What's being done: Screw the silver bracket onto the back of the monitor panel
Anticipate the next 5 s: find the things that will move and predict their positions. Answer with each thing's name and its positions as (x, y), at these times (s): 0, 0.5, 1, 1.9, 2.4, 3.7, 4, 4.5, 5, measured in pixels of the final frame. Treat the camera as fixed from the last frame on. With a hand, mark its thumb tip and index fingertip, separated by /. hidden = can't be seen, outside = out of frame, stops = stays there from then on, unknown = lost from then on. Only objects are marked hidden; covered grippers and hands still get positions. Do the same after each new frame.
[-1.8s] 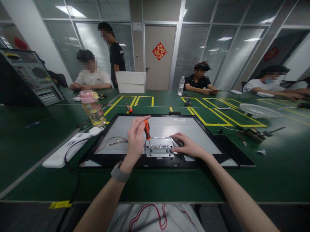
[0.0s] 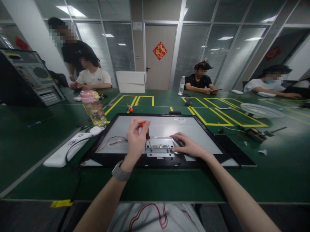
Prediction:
left hand: (147, 122)/(149, 122) (145, 120)/(148, 119) (142, 119)/(149, 118) (143, 120)/(145, 117) (142, 120)/(147, 120) (143, 120)/(148, 122) (143, 120)/(148, 120) (144, 120)/(149, 121) (147, 121)/(149, 121)

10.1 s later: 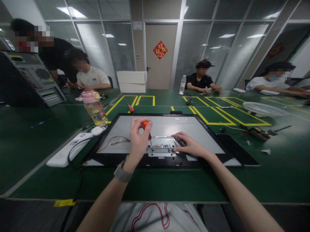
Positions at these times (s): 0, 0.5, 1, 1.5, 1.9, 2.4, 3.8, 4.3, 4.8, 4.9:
orange and black screwdriver: (148, 133) (149, 129) (159, 132) (160, 133) (164, 134) stops
left hand: (148, 122)/(151, 122) (152, 125)/(152, 117) (160, 128)/(156, 120) (161, 130)/(159, 121) (165, 133)/(167, 125) (162, 129)/(165, 125) (161, 127)/(164, 122) (160, 128)/(166, 122) stops

